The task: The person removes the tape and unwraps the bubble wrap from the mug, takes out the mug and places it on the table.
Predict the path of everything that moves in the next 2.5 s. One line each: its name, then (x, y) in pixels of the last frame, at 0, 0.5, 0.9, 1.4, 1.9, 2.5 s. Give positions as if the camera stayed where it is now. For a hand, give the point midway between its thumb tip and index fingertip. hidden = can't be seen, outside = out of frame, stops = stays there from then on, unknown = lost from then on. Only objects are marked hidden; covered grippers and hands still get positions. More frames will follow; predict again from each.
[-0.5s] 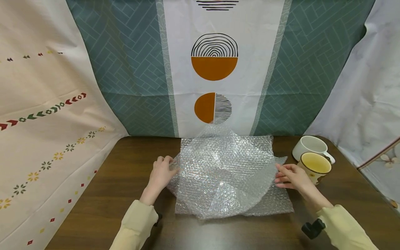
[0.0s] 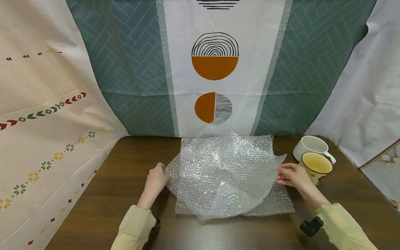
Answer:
left hand: (165, 172) (164, 164) (167, 152) (171, 147) (170, 161) (169, 169)
right hand: (276, 168) (280, 168) (281, 178) (282, 189) (282, 182) (269, 161)

